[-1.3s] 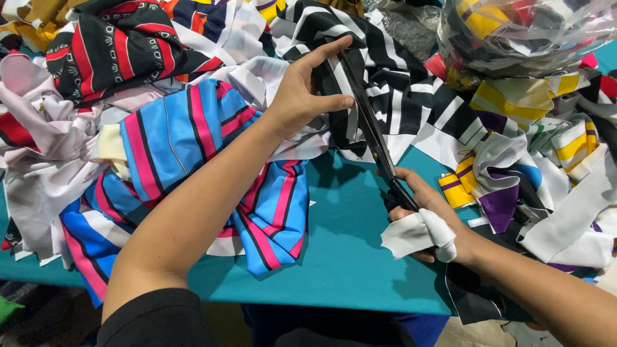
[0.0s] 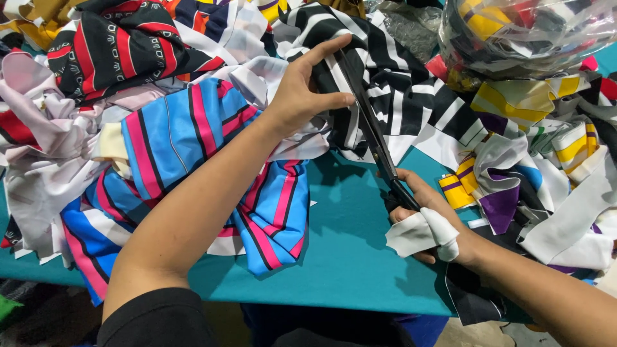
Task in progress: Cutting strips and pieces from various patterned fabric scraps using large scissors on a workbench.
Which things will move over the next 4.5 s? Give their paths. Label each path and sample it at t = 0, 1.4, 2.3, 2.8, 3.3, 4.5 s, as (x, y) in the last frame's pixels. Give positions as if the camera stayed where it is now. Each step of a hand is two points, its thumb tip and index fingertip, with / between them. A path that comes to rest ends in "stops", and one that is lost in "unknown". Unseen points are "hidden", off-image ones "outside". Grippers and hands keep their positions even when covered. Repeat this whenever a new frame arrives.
left hand: (354, 100)/(348, 40) (354, 101)/(351, 40) (343, 78)/(345, 39) (355, 102)/(348, 38) (352, 95)/(347, 40) (357, 103)/(345, 35)

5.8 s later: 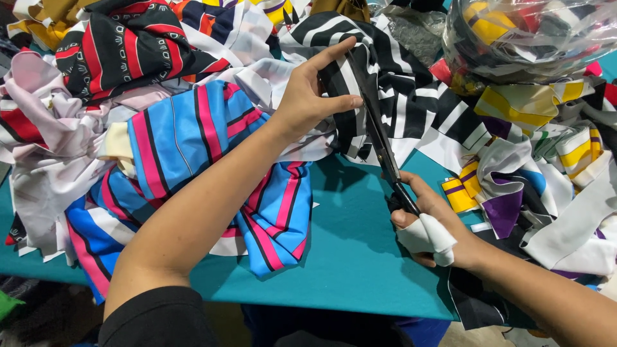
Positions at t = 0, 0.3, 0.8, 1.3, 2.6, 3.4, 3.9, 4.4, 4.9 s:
left hand: (361, 101)/(353, 42) (358, 91)/(354, 40) (362, 99)/(355, 42) (362, 107)/(356, 44) (355, 102)/(357, 48) (352, 95)/(352, 46) (360, 105)/(354, 45) (351, 88)/(351, 46) (360, 101)/(355, 43)

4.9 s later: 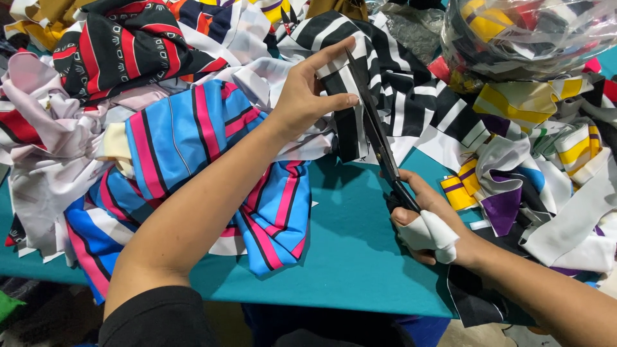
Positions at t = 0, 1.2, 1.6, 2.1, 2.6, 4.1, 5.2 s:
large black scissors: (385, 157) (386, 155) (385, 156) (385, 156) (386, 157) (414, 126) (422, 139)
black and white striped fabric: (395, 83) (396, 80) (398, 80) (398, 81) (400, 81) (377, 73) (377, 73)
black and white fabric strip: hidden (348, 120) (350, 120) (351, 120) (354, 123) (369, 156) (373, 201)
left hand: (358, 99)/(353, 42) (348, 71)/(354, 69) (349, 72)/(355, 74) (351, 75)/(360, 78) (361, 73)/(367, 85) (391, 148)/(383, 148) (365, 209)/(377, 195)
right hand: (399, 213)/(384, 178) (405, 212)/(386, 173) (406, 213)/(383, 173) (395, 212)/(381, 177) (392, 211)/(379, 176) (420, 181)/(430, 125) (431, 218)/(422, 180)

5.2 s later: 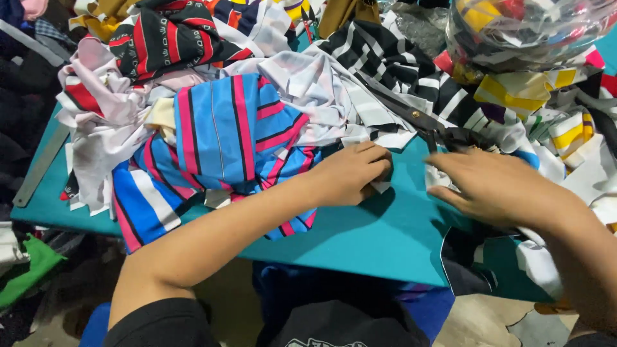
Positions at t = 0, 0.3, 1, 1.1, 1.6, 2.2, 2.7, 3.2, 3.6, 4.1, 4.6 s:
black and white fabric strip: (378, 179) (378, 178) (370, 176) (368, 175) (369, 170) (369, 179) (398, 179) (403, 141) (387, 199) (419, 175) (396, 181)
left hand: (370, 186)/(381, 173) (376, 186)/(374, 176) (379, 183)/(372, 176) (376, 181)/(370, 174) (380, 175)/(372, 170) (380, 183)/(372, 180) (405, 183)/(389, 179) (420, 131)/(419, 97) (436, 183)/(476, 161) (432, 209)/(464, 145) (379, 172)/(388, 165)
right hand: (430, 194)/(424, 162) (432, 171)/(410, 141) (367, 86)/(342, 62) (352, 84)/(328, 78) (324, 71)/(309, 52) (368, 116)/(365, 128) (395, 182)/(379, 154) (402, 165)/(388, 160) (379, 178)/(397, 206) (393, 186)/(396, 192) (400, 173)/(394, 196)

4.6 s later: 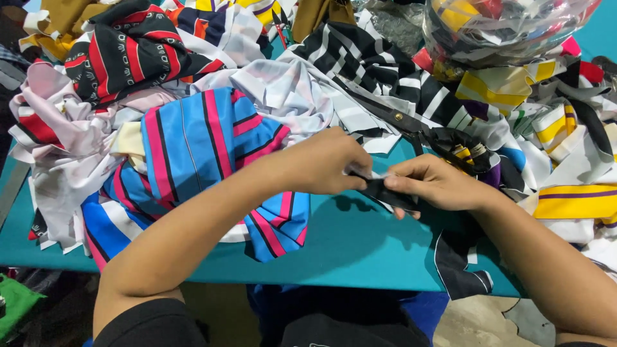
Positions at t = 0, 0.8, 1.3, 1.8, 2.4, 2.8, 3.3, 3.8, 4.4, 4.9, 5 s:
black and white fabric strip: (384, 191) (412, 195) (412, 175) (394, 155) (409, 168) (412, 164) (414, 162) (394, 139) (383, 183) (374, 175) (376, 183)
left hand: (366, 184)/(374, 175) (401, 205)/(406, 184) (383, 153)/(387, 146) (351, 118)/(360, 128) (387, 183)/(422, 137) (387, 148)/(403, 140) (416, 149)/(432, 142) (389, 116)/(401, 110) (355, 201)/(364, 171) (287, 44)/(295, 45) (279, 33)/(289, 32)
right hand: (387, 183)/(383, 206) (424, 213)/(393, 199) (434, 187)/(396, 182) (432, 187)/(410, 192) (414, 186)/(390, 173) (418, 174)/(398, 169) (403, 172)/(399, 178) (396, 173)/(389, 171) (381, 171)/(377, 175) stops

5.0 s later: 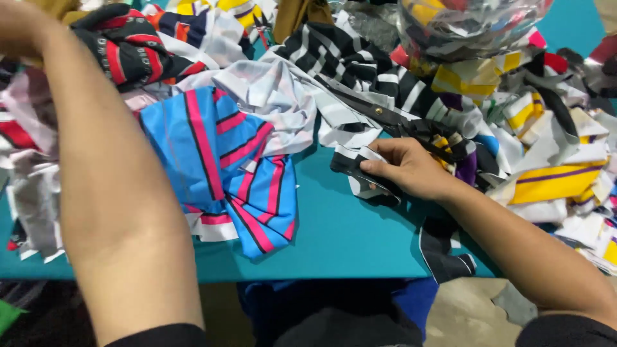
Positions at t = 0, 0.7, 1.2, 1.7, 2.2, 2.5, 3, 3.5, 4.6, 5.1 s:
black and white fabric strip: (358, 171) (348, 174) (329, 189) (354, 186) (347, 174) (354, 170) (348, 169) (348, 164) stops
left hand: (259, 31)/(269, 29) (336, 164)/(333, 171) (293, 173)/(288, 174) (350, 178)/(349, 171) (322, 161)/(332, 164) (338, 164)/(338, 151) (333, 150)/(326, 158) (337, 151)/(336, 154) (349, 159)/(340, 164) (352, 154)/(351, 153)
right hand: (361, 160)/(356, 164) (367, 175)/(354, 180) (361, 184)/(355, 191) (358, 179)/(352, 187) (364, 166)/(357, 169) (364, 168)/(354, 167) (366, 165)/(359, 158) (370, 148)/(363, 150) (356, 166)/(353, 152) (357, 164)/(356, 147)

